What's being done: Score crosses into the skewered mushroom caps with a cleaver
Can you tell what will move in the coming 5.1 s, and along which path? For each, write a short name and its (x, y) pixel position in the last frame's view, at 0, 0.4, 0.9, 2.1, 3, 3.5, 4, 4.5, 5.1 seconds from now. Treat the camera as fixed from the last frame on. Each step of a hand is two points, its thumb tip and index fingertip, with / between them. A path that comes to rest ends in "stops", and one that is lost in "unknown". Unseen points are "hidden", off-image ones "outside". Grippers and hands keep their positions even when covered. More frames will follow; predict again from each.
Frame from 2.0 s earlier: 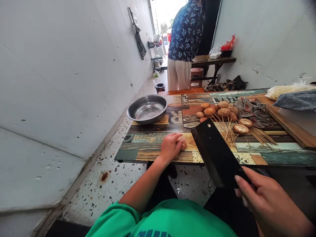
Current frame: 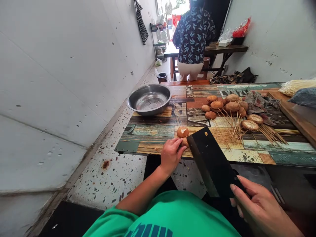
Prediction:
cleaver with wooden handle: (215, 166) (214, 166) (214, 165) hidden (210, 163) (214, 164) (242, 170) (240, 168) (228, 167)
skewer with two mushroom caps: (184, 137) (184, 136) (184, 137) (186, 135) (192, 137) (192, 137) (196, 138) (197, 137) (191, 136)
left hand: (185, 146)/(184, 139) (185, 146)/(184, 140) (185, 146)/(184, 140) (187, 147)/(188, 144) (193, 149)/(194, 145) (195, 149)/(195, 148) (196, 137)/(194, 140) (196, 136)/(193, 140) (165, 133)/(168, 134)
right hand: (227, 186)/(232, 197) (225, 187)/(231, 196) (226, 178)/(231, 188) unknown

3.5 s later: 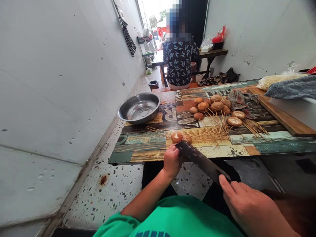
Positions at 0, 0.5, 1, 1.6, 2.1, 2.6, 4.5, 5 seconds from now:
cleaver with wooden handle: (203, 162) (229, 164) (226, 163) (216, 163) (215, 159) (213, 147) (213, 143) (198, 152)
left hand: (186, 151)/(186, 149) (186, 138)/(185, 142) (186, 138)/(183, 142) (156, 139)/(159, 139) (183, 145)/(178, 135) (189, 140)/(186, 134) (189, 142)/(185, 134) (187, 138)/(186, 139)
right hand: (235, 190)/(221, 179) (245, 189)/(239, 180) (243, 186)/(233, 179) (228, 182)/(230, 191) (226, 180)/(230, 191) (227, 164)/(231, 171) (225, 162)/(225, 165) (227, 178)/(214, 166)

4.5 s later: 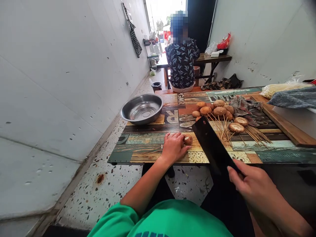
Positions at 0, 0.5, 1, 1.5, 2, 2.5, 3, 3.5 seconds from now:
cleaver with wooden handle: (215, 149) (199, 157) (199, 156) (194, 149) (208, 141) (216, 155) stops
right hand: (227, 168)/(226, 172) (228, 186)/(215, 172) (228, 185)/(215, 172) (218, 173)/(209, 163) (224, 162)/(220, 161) (227, 171)/(230, 176) (228, 170)/(231, 172) (229, 164)/(233, 166)

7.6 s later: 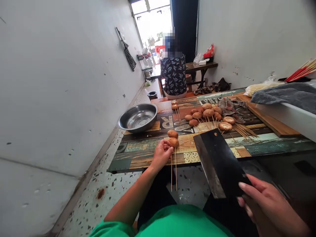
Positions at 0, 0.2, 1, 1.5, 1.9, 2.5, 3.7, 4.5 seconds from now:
cleaver with wooden handle: (222, 166) (202, 159) (193, 161) (193, 159) (194, 160) (195, 156) (186, 162) (193, 155)
left hand: (174, 147)/(169, 145) (168, 147)/(167, 147) (171, 148)/(172, 144) (171, 147)/(172, 145) (172, 148)/(172, 144) (173, 149)/(173, 146) (171, 149)/(174, 149) (176, 151)/(176, 149)
right hand: (230, 178)/(233, 187) (210, 171)/(216, 177) (201, 171)/(209, 175) (200, 168)/(208, 172) (201, 167)/(208, 171) (207, 173)/(208, 175) (214, 187)/(202, 176) (209, 170)/(207, 173)

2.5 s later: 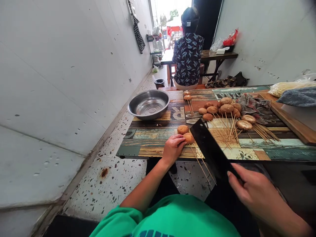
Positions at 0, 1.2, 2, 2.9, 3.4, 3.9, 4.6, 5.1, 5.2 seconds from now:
cleaver with wooden handle: (213, 153) (202, 158) (211, 152) (219, 153) (218, 151) (220, 155) (221, 153) (235, 158) (235, 158)
left hand: (186, 142)/(187, 139) (184, 142)/(187, 143) (189, 145)/(189, 143) (188, 144)/(189, 141) (188, 144)/(189, 141) (193, 143)/(192, 142) (191, 138)/(192, 140) (166, 130)/(167, 130) (178, 134)/(174, 132)
right hand: (228, 173)/(227, 175) (234, 188)/(220, 174) (231, 171)/(226, 173) (233, 161)/(237, 166) (231, 157)/(235, 159) (234, 161)/(238, 163) (237, 160)/(239, 160) (252, 170)/(256, 173) (252, 171)/(255, 175)

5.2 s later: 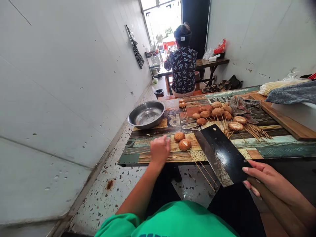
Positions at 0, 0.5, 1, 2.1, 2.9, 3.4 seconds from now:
cleaver with wooden handle: (224, 157) (225, 159) (218, 156) (208, 160) (208, 160) (209, 156)
skewer with two mushroom caps: (182, 141) (187, 140) (189, 145) (185, 145) (184, 146) (190, 146)
left hand: (172, 139)/(169, 138) (188, 148)/(185, 136) (181, 150)/(184, 142) (183, 148)/(183, 143) (183, 148)/(183, 144) (187, 150)/(186, 147)
right hand: (238, 168)/(244, 172) (239, 173)/(244, 178) (229, 170)/(237, 179) (219, 171)/(226, 176) (218, 169)/(224, 172) (226, 177)/(222, 174)

